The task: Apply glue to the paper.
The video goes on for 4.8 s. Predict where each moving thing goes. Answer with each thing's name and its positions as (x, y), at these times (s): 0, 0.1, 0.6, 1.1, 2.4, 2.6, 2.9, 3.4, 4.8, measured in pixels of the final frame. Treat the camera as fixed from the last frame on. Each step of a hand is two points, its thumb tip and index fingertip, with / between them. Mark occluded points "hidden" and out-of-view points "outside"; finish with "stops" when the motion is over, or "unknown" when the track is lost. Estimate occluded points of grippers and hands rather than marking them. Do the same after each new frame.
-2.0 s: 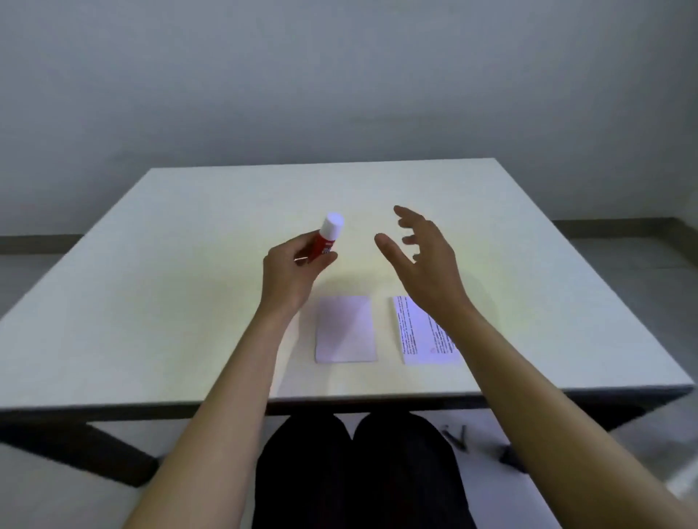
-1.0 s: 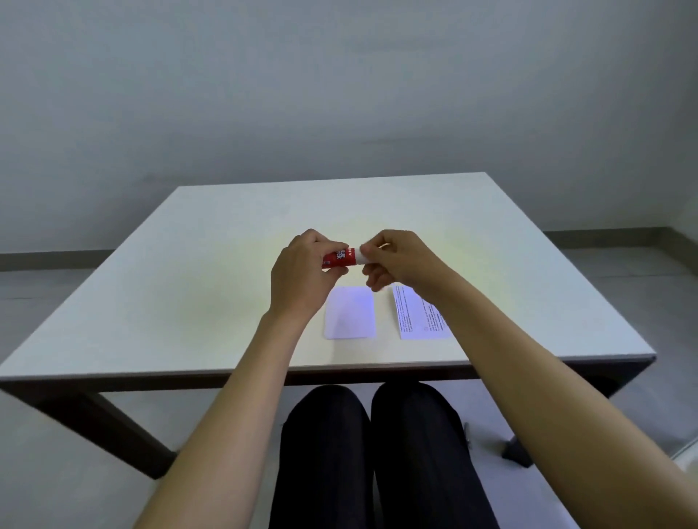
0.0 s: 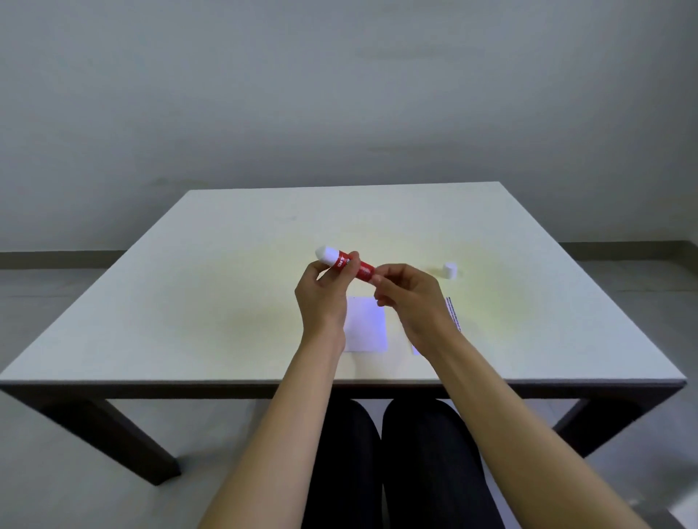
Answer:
red and white glue stick: (351, 265) (351, 266) (359, 268) (358, 276) (366, 297) (358, 316) (375, 313) (389, 313) (389, 284)
left hand: (357, 253)/(346, 260) (356, 254)/(347, 260) (364, 261)/(357, 262) (365, 270)/(358, 271) (350, 342)/(345, 292) (351, 341)/(346, 292) (351, 343)/(346, 294) (350, 343)/(345, 294) (352, 345)/(340, 284)
right hand: (374, 280)/(372, 273) (376, 281)/(379, 263) (385, 268)/(376, 274) (386, 275)/(376, 298) (366, 295)/(367, 290) (355, 317)/(355, 310) (381, 309)/(376, 306) (395, 307)/(391, 306) (398, 281)/(394, 278)

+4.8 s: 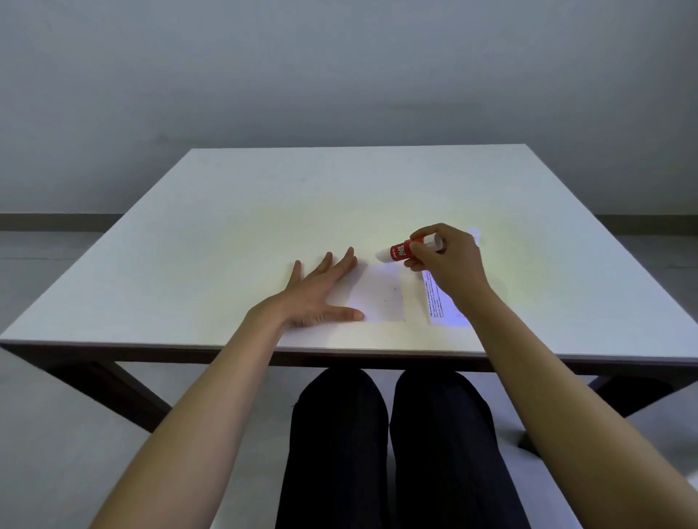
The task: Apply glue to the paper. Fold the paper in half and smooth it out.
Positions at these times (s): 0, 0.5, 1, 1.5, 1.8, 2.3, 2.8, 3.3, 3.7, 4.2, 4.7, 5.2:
red and white glue stick: (407, 250) (382, 242) (336, 207) (329, 219) stops
blank white paper sheet: (377, 292) (377, 292) (373, 286) (373, 288) (372, 301) (405, 282) (429, 245) (460, 287) (457, 292) (455, 296) (451, 296) (447, 297)
left hand: (365, 314)/(353, 250) (385, 235)/(383, 238) (338, 199)/(339, 205) (331, 213)/(335, 215) (324, 198)/(292, 179) (342, 275)/(348, 272) (400, 277)/(398, 275) (438, 297)/(418, 282) (434, 302)/(414, 287) (437, 308)/(417, 286) (441, 314)/(438, 278) (448, 316)/(437, 270)
right hand: (417, 248)/(412, 244) (390, 254)/(395, 239) (354, 306)/(355, 281) (344, 316)/(364, 306) (351, 370)/(373, 347) (422, 275)/(431, 307) (461, 282)/(456, 285) (483, 301)/(493, 313) (480, 308)/(489, 319) (485, 310)/(489, 302) (480, 305)/(474, 288) (452, 305)/(452, 270)

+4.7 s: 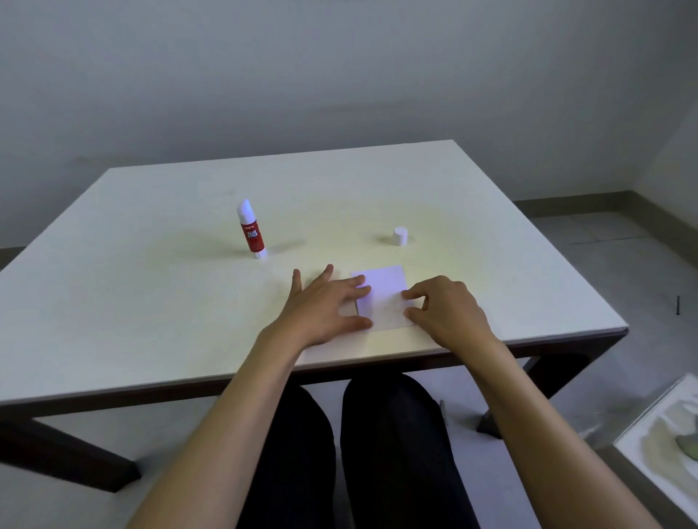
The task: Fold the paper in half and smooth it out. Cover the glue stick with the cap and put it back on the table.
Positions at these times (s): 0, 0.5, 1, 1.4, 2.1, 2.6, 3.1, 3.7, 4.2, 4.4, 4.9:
red and white glue stick: (252, 232) (252, 232) (252, 232) (252, 232) (252, 232) (252, 232) (252, 232) (334, 213) (365, 220) stops
left hand: (372, 318)/(369, 281) (379, 319)/(367, 273) (378, 323)/(357, 262) (379, 324)/(354, 261) (375, 325)/(352, 263) (376, 325)/(353, 264) (283, 240)/(227, 215) (346, 211)/(349, 211) (380, 215)/(381, 214) stops
right hand: (409, 304)/(404, 287) (377, 308)/(382, 272) (372, 290)/(372, 258) (380, 307)/(375, 272) (395, 335)/(379, 291) (378, 294)/(364, 264) (379, 284)/(374, 245) (412, 228)/(383, 253) (379, 254)/(394, 245) (402, 222)/(373, 254) (392, 227)/(370, 252)

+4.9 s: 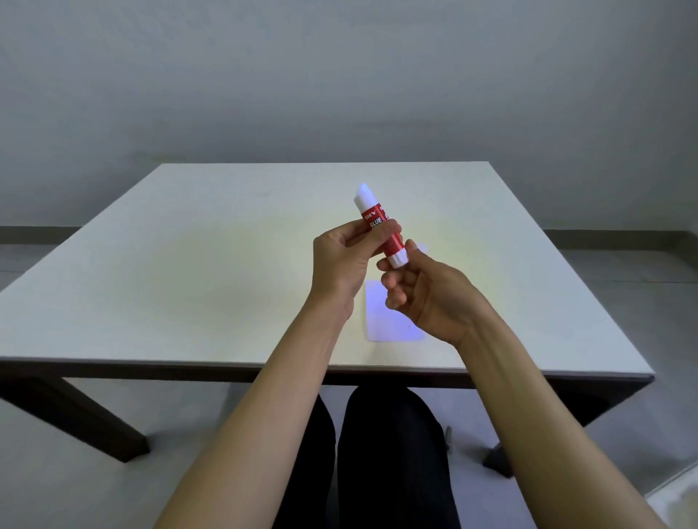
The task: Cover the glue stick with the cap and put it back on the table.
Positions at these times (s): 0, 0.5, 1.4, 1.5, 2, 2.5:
red and white glue stick: (383, 228) (361, 239) (353, 263) (360, 267) (375, 276) (340, 244)
white glue stick cap: (422, 250) (422, 250) (385, 236) (380, 247) (394, 265) (338, 221)
left hand: (395, 225)/(394, 227) (379, 228)/(364, 234) (372, 260)/(371, 248) (378, 267)/(370, 270) (388, 281)/(386, 269) (345, 242)/(340, 244)
right hand: (407, 240)/(382, 262) (377, 277)/(403, 228) (391, 241)/(380, 226) (386, 242)/(379, 234) (377, 234)/(419, 265) (418, 232)/(422, 257)

